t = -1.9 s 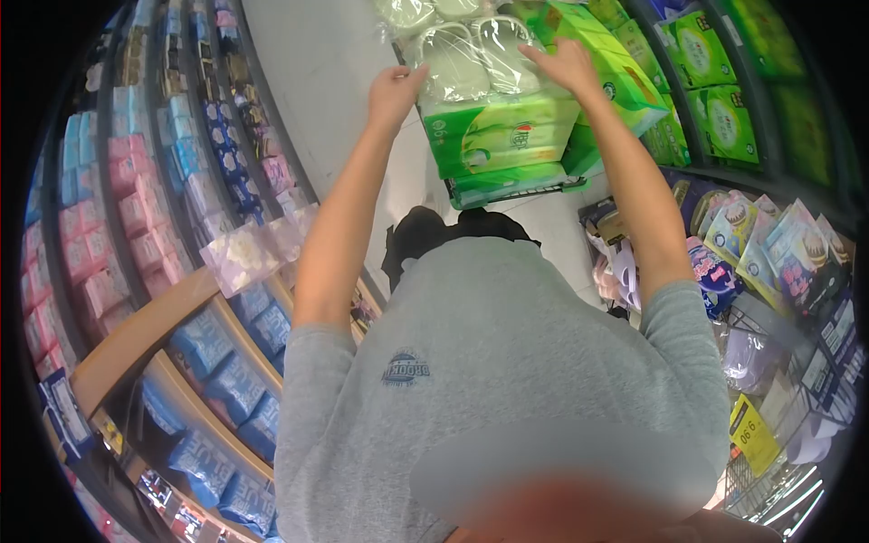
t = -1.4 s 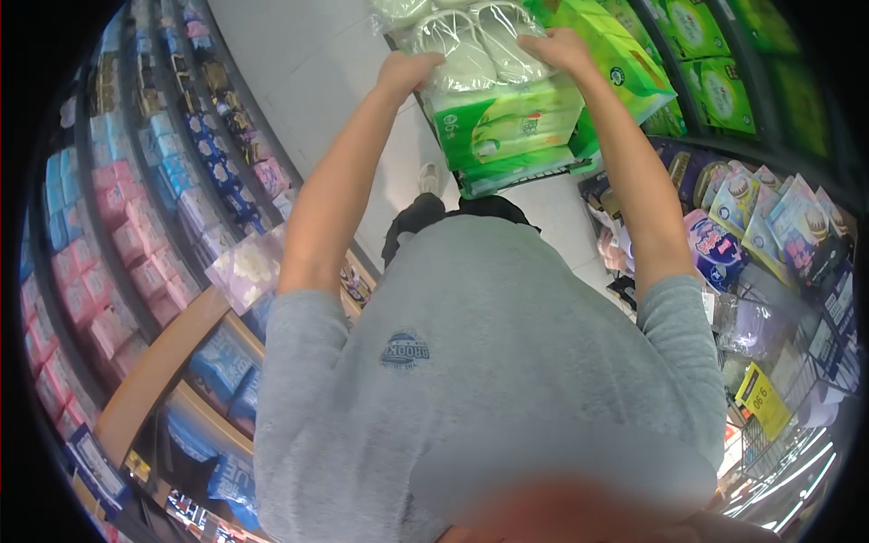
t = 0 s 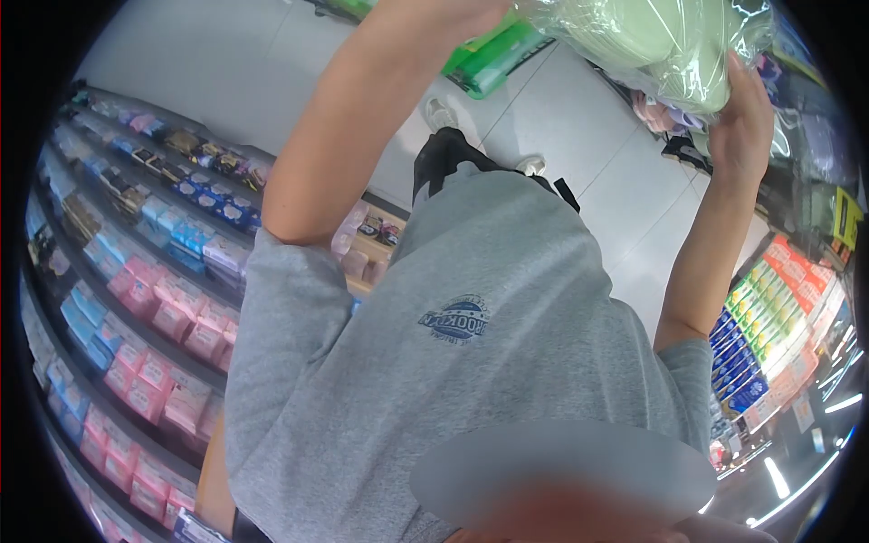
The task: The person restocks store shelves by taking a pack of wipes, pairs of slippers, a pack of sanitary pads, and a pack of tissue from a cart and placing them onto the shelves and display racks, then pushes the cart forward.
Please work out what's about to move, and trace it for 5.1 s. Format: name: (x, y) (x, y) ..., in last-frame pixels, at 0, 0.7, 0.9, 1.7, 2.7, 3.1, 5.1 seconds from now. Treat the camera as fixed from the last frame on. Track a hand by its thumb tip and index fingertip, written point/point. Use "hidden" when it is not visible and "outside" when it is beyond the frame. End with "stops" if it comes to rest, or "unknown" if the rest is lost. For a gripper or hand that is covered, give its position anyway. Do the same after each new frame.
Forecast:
green slippers in plastic bag: (652, 34) (787, 342) (791, 334) (808, 283) hidden hidden hidden
left hand: outside (802, 364)/(809, 343) (791, 336)/(802, 316) (807, 277)/(810, 260) unknown
right hand: (740, 67)/(724, 49) (786, 349)/(789, 335) (772, 355)/(778, 344) (797, 310)/(800, 306) unknown

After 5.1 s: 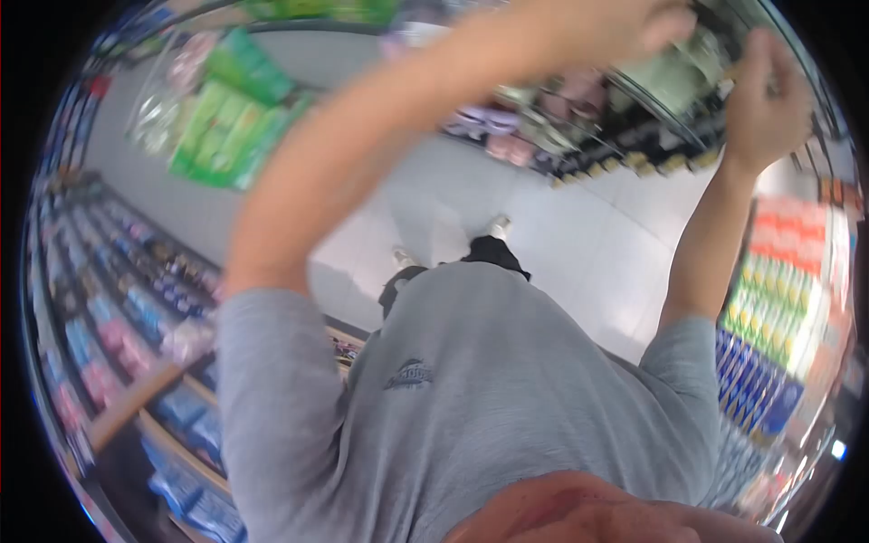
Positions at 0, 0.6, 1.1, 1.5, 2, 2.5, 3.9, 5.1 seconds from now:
green slippers in plastic bag: (157, 122) (157, 122) (157, 122) (157, 122) (157, 126) (148, 131) (306, 263) (612, 182)
left hand: (617, 60)/(615, 24) (306, 358)/(311, 361) (221, 266)/(225, 266) (143, 182)/(143, 189) (160, 149)/(160, 155) (143, 156)/(143, 158) (255, 250)/(277, 241) (590, 163)/(591, 163)
right hand: (692, 34)/(708, 32) (440, 251)/(448, 252) (224, 161)/(231, 164) (163, 115)/(178, 98) (163, 120)/(175, 92) (155, 120)/(169, 107) (287, 328)/(312, 315) (653, 224)/(644, 220)

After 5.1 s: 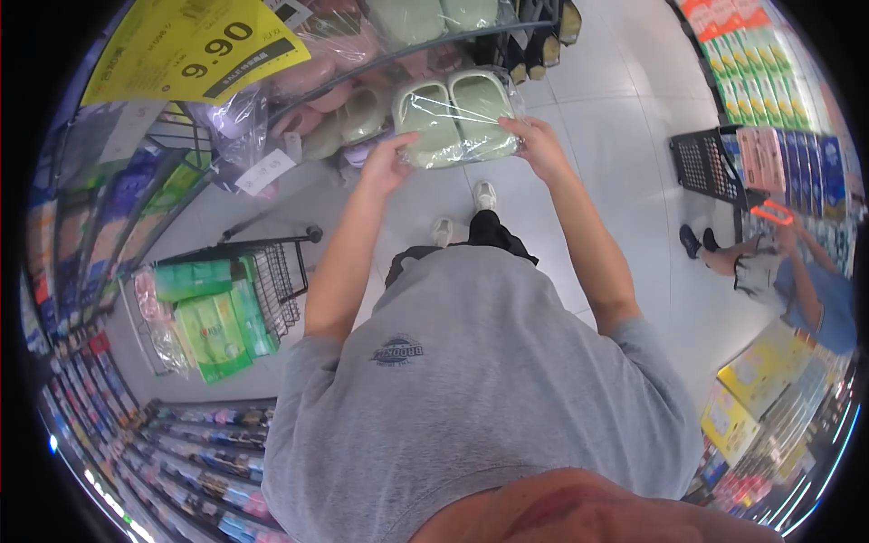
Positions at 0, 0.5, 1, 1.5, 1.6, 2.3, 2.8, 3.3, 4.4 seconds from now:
green slippers in plastic bag: (455, 119) (451, 103) (454, 109) (459, 103) (457, 94) stops
left hand: (413, 136)/(418, 131) (418, 103)/(419, 103) (421, 106)/(414, 109) (418, 92)/(424, 107) (417, 111)/(423, 123) (385, 275)/(385, 274) (383, 431)/(387, 430) (338, 436)/(341, 432) (167, 374)/(172, 374)
right hand: (506, 121)/(502, 122) (484, 83)/(486, 87) (481, 83)/(492, 87) (500, 80)/(509, 88) (516, 97)/(522, 102) (526, 202)/(534, 208) (414, 307)/(420, 304) (333, 351)/(339, 345) (158, 353)/(153, 339)

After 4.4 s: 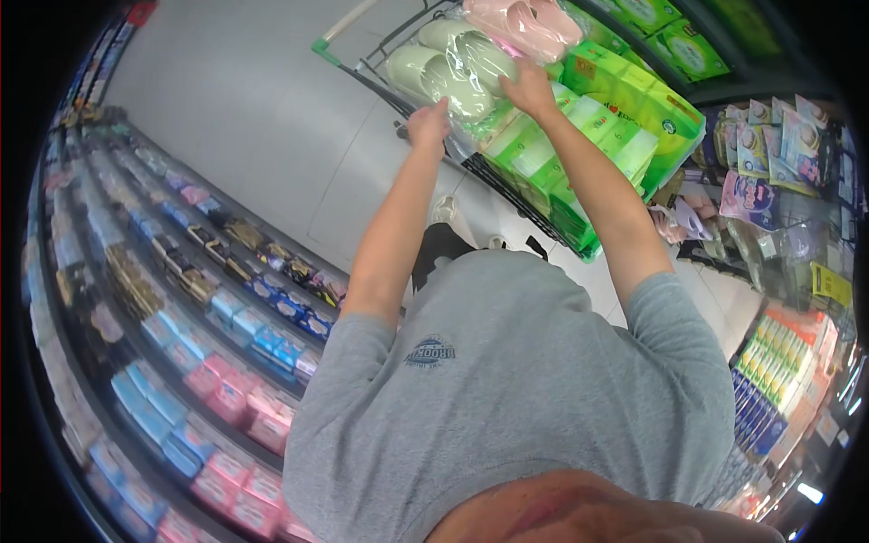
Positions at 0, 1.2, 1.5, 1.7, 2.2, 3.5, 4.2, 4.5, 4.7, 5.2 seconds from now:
green slippers in plastic bag: (451, 72) (441, 76) (535, 67) (609, 137) (706, 328) (756, 378) (809, 315) (814, 290) (813, 275) (813, 273)
left hand: (445, 101)/(439, 110) (403, 111)/(413, 99) (478, 92)/(487, 71) (558, 138)/(564, 114) (683, 324)/(691, 305) (753, 370)/(754, 358) (800, 311)/(800, 298) (808, 284)/(808, 274) (806, 265)/(806, 257) (805, 267)/(807, 259)
right hand: (501, 76)/(517, 58) (492, 105)/(498, 105) (582, 129)/(584, 117) (638, 206)/(644, 189) (693, 386)/(699, 376) (744, 401)/(744, 395) (802, 337)/(801, 330) (811, 309)/(808, 304) (813, 294)/(809, 288) (810, 287)/(807, 279)

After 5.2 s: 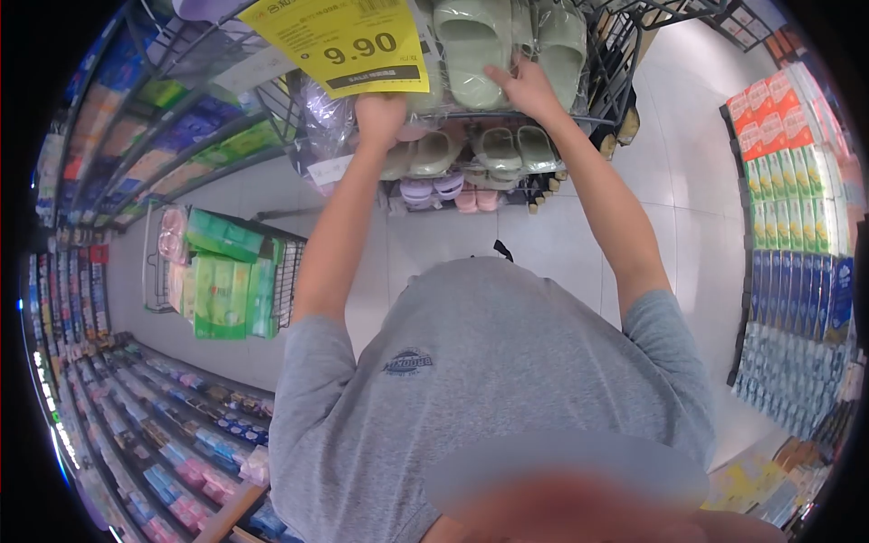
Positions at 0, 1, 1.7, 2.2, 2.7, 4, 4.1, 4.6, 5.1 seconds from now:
green slippers in plastic bag: (441, 54) (449, 66) (450, 84) stops
left hand: (400, 84)/(394, 73) (382, 98)/(374, 91) (387, 373)/(386, 379) (331, 402)/(335, 401) (331, 433)/(337, 434) (163, 271)/(173, 267) (165, 264)/(175, 262) (166, 253)/(181, 254) (155, 270)/(160, 266)
right hand: (487, 68)/(499, 63) (482, 92)/(507, 79) (537, 307)/(540, 304) (364, 322)/(370, 322) (296, 369)/(300, 364) (158, 256)/(161, 247) (164, 242)/(167, 229) (174, 225)/(182, 202) (154, 237)/(164, 226)

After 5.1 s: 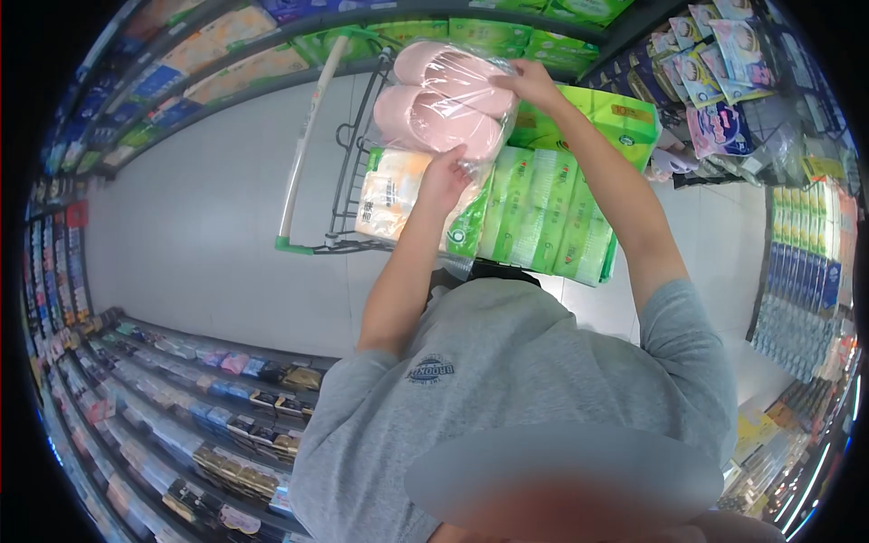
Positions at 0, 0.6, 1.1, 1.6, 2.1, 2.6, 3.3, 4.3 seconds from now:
pink slippers in plastic bag: (445, 100) (607, 176) (705, 278) (736, 322) (766, 305) (771, 266) (770, 222) (767, 201)
left hand: (460, 146)/(462, 143) (566, 194)/(572, 176) (696, 294)/(695, 282) (733, 325)/(733, 315) (765, 300)/(765, 293) (773, 266)/(772, 261) (777, 233)/(774, 228) (779, 212)/(776, 209)
right hand: (493, 82)/(503, 74) (647, 247)/(651, 228) (719, 343)/(721, 329) (740, 371)/(742, 360) (769, 342)/(770, 334) (781, 299)/(780, 291) (793, 251)/(789, 244) (794, 228)/(790, 224)

